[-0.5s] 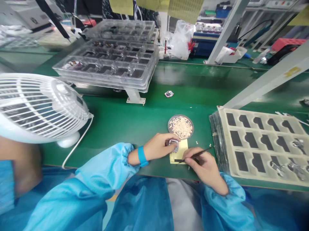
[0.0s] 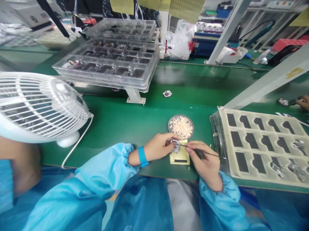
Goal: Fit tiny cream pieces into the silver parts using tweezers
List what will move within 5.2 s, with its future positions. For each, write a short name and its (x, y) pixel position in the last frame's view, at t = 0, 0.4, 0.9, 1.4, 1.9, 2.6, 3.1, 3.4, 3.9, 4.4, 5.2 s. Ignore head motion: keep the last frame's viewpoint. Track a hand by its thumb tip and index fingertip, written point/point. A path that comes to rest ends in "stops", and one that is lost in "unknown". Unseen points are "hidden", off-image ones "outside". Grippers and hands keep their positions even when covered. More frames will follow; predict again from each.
black tweezers: (199, 150) (199, 151) (202, 150) (263, 165) (288, 161) (190, 145) (188, 145) (189, 144) (193, 144) (192, 145) (193, 150)
silver and purple casing: (175, 146) (175, 146) (175, 145) (176, 144) (174, 144) (175, 138) (176, 140) (178, 142) (179, 142) stops
small metallic insert: (278, 169) (278, 169) (278, 169) (278, 169) (282, 163) (178, 145) (175, 145) (178, 145) (178, 143) (180, 143) hidden
left hand: (175, 145)/(181, 141) (176, 144)/(181, 142) (177, 143)/(182, 140) (179, 144)/(176, 139) (179, 144)/(176, 140) (176, 143)/(177, 134) (176, 136)/(177, 136) (176, 139)/(179, 137) (179, 147)/(181, 137) (179, 147)/(181, 140) (178, 146)/(183, 142)
right hand: (188, 149)/(189, 148) (186, 149)/(186, 147) (189, 150)/(190, 148) (248, 161)/(236, 157) (279, 169)/(280, 168) (181, 148)/(178, 150) (179, 145)/(179, 153) (180, 144)/(180, 152) (182, 143)/(184, 150) (181, 145)/(183, 144) (186, 150)/(185, 148)

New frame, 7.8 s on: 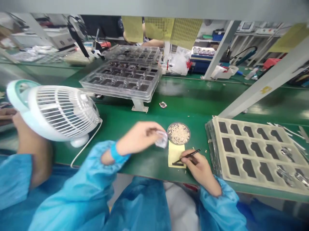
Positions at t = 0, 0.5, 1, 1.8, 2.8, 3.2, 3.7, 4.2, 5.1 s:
black tweezers: (187, 156) (186, 154) (195, 154) (196, 150) (193, 155) (193, 152) (192, 152) (199, 156) (191, 153)
silver and purple casing: (161, 139) (173, 149) (175, 150) (172, 147) stops
left hand: (167, 141)/(168, 140) (171, 148)/(173, 146) (173, 148)/(173, 145) (174, 147)/(176, 145) (172, 147)/(176, 144) (171, 149)/(176, 143) (171, 149)/(176, 143) (177, 154)/(179, 147) (176, 152)/(178, 145)
right hand: (182, 158)/(182, 157) (180, 157)/(180, 156) (192, 154)/(190, 152) (188, 150)/(188, 148) (185, 153)/(184, 150) (185, 153)/(186, 150) (184, 153)/(184, 150) (191, 158)/(191, 157) (182, 153)/(184, 150)

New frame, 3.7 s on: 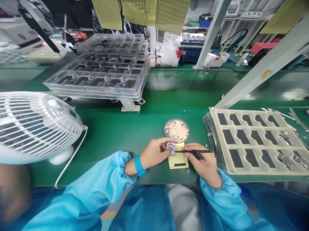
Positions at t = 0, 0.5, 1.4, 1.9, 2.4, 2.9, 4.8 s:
black tweezers: (194, 151) (204, 157) (194, 152) (192, 149) (297, 161) (299, 158) hidden
left hand: (171, 149)/(175, 142) (178, 155)/(180, 146) (176, 153)/(177, 144) (172, 151)/(177, 145) (176, 151)/(173, 142) (180, 154)/(175, 149) unknown
right hand: (185, 153)/(185, 150) (195, 160)/(194, 159) (183, 153)/(185, 150) (185, 147)/(186, 148) (285, 154)/(272, 152) (286, 161)/(285, 157) unknown

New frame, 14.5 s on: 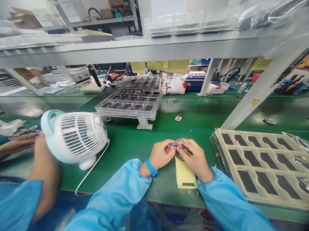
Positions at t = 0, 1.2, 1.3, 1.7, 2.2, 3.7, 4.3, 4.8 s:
black tweezers: (184, 149) (204, 148) (206, 150) (204, 160) (196, 171) (204, 169) (201, 168) (207, 174)
silver and purple casing: (174, 146) (167, 125) (166, 121) (164, 122) (159, 127) stops
silver and purple casing: (178, 119) (178, 119) (178, 119) (177, 119) (181, 166) (180, 165) (180, 163) (185, 163)
left hand: (174, 148)/(177, 145) (165, 125)/(165, 122) (165, 119)/(164, 117) (178, 121)/(176, 118) (187, 167)/(182, 161) (184, 164)/(182, 160) (183, 157)/(182, 158) (184, 156)/(181, 156)
right hand: (180, 148)/(178, 148) (200, 146)/(197, 149) (203, 151)/(200, 152) (201, 159)/(198, 160) (192, 173)/(191, 174) (196, 169)/(194, 167) (197, 169)/(194, 169) (203, 174)/(201, 177)

